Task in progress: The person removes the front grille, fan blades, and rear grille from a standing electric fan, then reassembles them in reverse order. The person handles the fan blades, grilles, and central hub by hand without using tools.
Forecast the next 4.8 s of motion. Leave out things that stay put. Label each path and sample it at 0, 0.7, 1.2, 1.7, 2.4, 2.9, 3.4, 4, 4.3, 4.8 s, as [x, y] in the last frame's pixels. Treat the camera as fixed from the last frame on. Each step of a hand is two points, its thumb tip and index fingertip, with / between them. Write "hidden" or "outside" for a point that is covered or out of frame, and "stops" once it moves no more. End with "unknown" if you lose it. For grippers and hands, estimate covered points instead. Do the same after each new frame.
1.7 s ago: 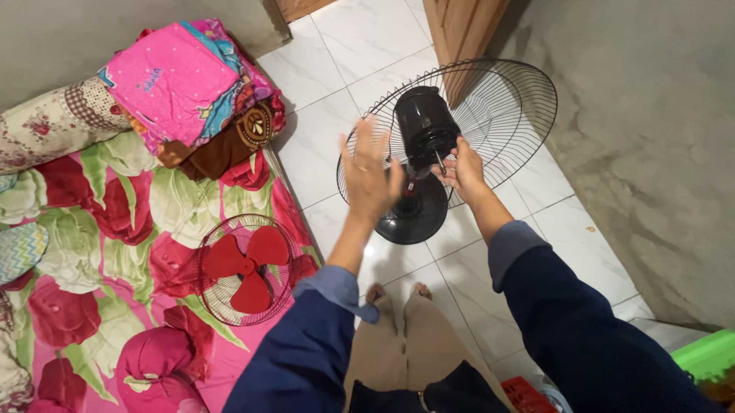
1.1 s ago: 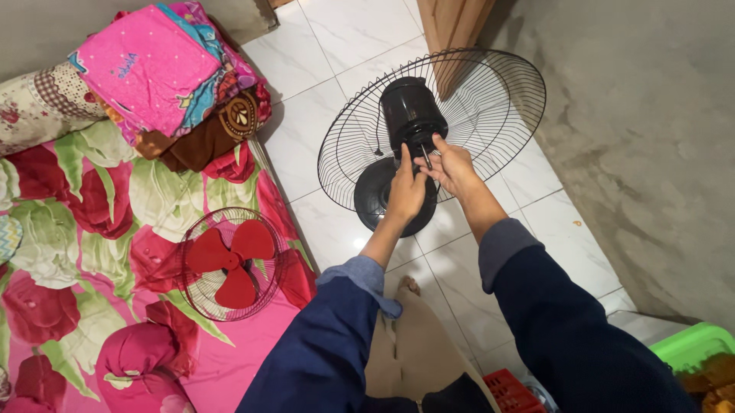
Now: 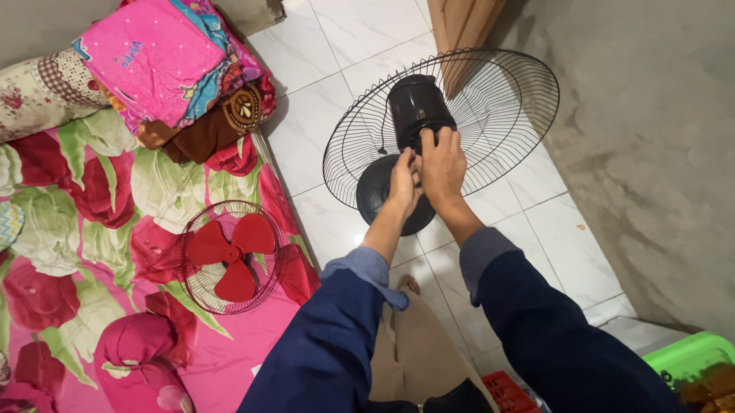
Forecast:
left hand: [406, 152]/[419, 155] [421, 139]/[426, 151] [410, 150]/[433, 155] [408, 139]/[411, 155] [406, 148]/[428, 160] [407, 146]/[410, 154] [409, 139]/[421, 155] [407, 150]/[414, 163] [410, 143]/[414, 164] [406, 157]/[423, 167]
right hand: [419, 155]/[426, 132] [449, 150]/[450, 129] [439, 137]/[430, 161] [433, 134]/[422, 158] [430, 139]/[435, 146] [441, 139]/[440, 138] [461, 139]/[450, 132] [446, 142]/[428, 155] [438, 139]/[428, 156] [415, 147]/[441, 144]

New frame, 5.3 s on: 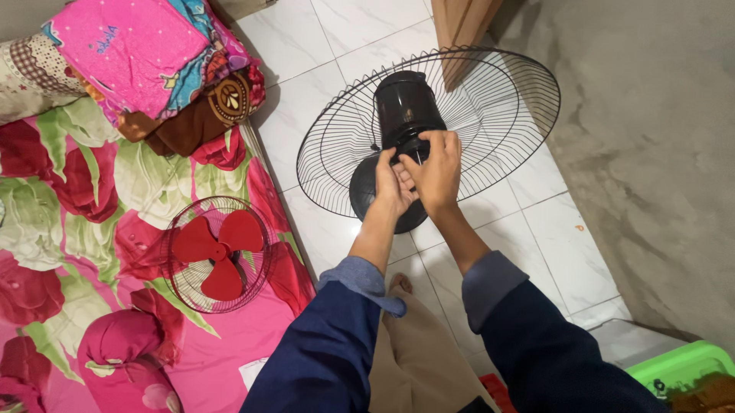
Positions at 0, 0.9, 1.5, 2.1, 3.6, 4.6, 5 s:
black plastic retaining ring nut: [413, 150] [418, 146] [421, 145] [424, 153] [405, 189] [253, 267] [234, 267]
left hand: [393, 148]/[419, 157] [403, 156]/[424, 173] [398, 145]/[411, 154] [408, 154]/[418, 167] [393, 196]/[393, 180] [269, 275]/[260, 262] [250, 279]/[242, 269]
right hand: [405, 158]/[424, 137] [436, 140]/[432, 137] [443, 138]/[434, 144] [439, 144]/[430, 157] [431, 189]/[425, 183] [282, 256]/[277, 244] [263, 253]/[257, 244]

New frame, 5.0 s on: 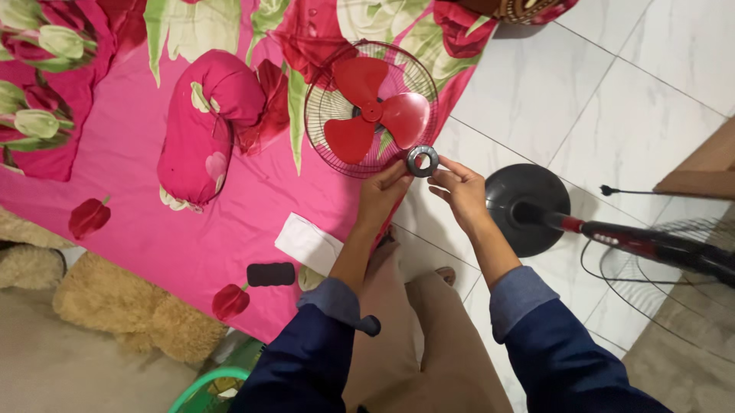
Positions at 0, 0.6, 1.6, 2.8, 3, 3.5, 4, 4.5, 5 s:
black plastic retaining ring nut: [421, 162] [403, 126] [397, 116] [376, 119] stops
left hand: [406, 179]/[404, 161] [401, 150]/[394, 137] [406, 133]/[392, 123] [371, 134]/[389, 132] [375, 138]/[394, 135] [409, 136]/[433, 134] [483, 132]/[508, 135] [566, 165]/[586, 166] [597, 182]/[602, 145]
right hand: [438, 173]/[437, 158] [415, 136]/[418, 125] [412, 136]/[409, 110] [410, 138]/[409, 122] [416, 141]/[412, 132] [456, 153]/[456, 138] [533, 167]/[536, 149] [614, 208]/[619, 188] [697, 272]/[705, 252]

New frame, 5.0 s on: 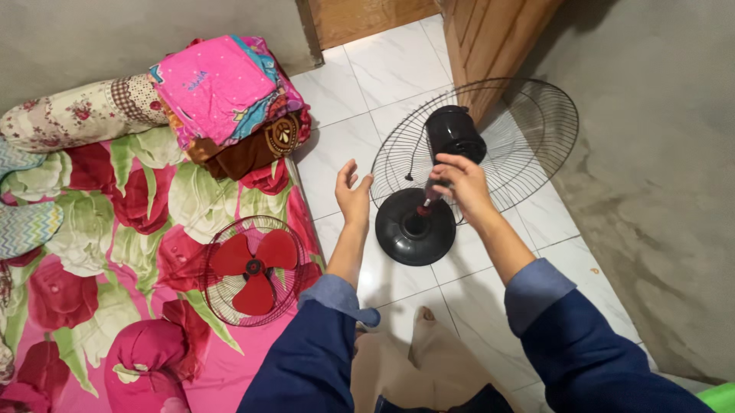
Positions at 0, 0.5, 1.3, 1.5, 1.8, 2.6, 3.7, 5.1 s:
black wire rear fan grille: [472, 151] [467, 149] [467, 152] [466, 151] [468, 152] [470, 169] [392, 161] [244, 236]
left hand: [371, 178]/[354, 162] [375, 174]/[359, 161] [364, 181]/[358, 174] [362, 181]/[359, 174] [360, 180]/[358, 174] [361, 188]/[361, 190] [304, 202]/[282, 187] [246, 316]/[233, 307]
right hand: [444, 168]/[438, 157] [531, 159]/[539, 148] [553, 162]/[552, 151] [557, 159]/[550, 153] [562, 157]/[555, 155] [573, 165]/[569, 164] [496, 146]/[499, 120] [325, 221]/[320, 209]

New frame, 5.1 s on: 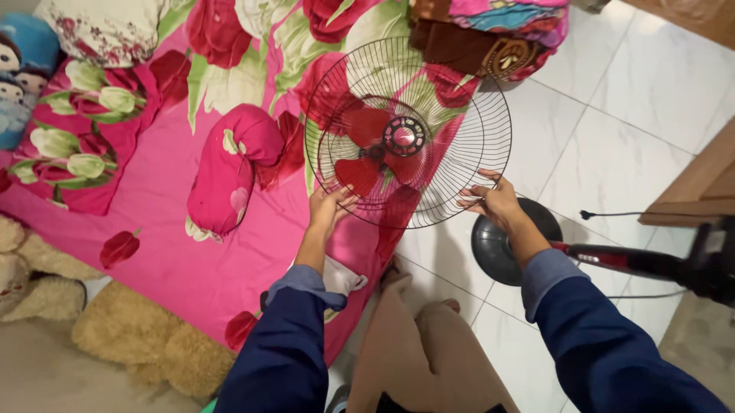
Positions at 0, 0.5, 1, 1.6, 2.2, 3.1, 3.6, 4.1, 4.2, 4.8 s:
black wire rear fan grille: [405, 134] [390, 144] [388, 149] [384, 148] [382, 151] [370, 153] [365, 164] stops
left hand: [341, 196]/[335, 177] [345, 209]/[336, 194] [352, 209]/[345, 198] [356, 201]/[349, 192] [355, 202]/[347, 197] [360, 189]/[358, 199] [384, 193]/[387, 183] [438, 192]/[444, 185] [449, 196]/[456, 190] [502, 231]/[510, 227]
right hand: [475, 189]/[479, 172] [455, 185]/[459, 170] [448, 180]/[451, 166] [440, 171]/[441, 158] [437, 169]/[444, 161] [432, 172]/[431, 166] [444, 193]/[445, 184] [484, 211]/[483, 200] [497, 215]/[496, 204] [560, 259]/[558, 247]

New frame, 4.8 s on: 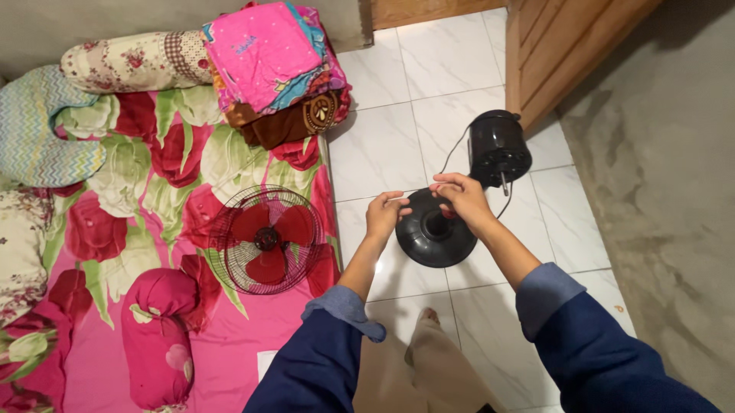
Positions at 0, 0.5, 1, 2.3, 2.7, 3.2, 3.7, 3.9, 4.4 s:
left hand: [396, 202]/[401, 194] [429, 207]/[432, 200] [452, 180]/[441, 162] [462, 171]/[462, 150] [488, 160]/[464, 132] [495, 159]/[475, 137] stops
right hand: [441, 188]/[436, 180] [465, 208]/[458, 200] [496, 190]/[489, 198] [467, 199]/[463, 196] [464, 196]/[458, 199] [522, 133]/[519, 134] [490, 130]/[497, 130] [493, 127]/[500, 125] [499, 124]/[497, 127]

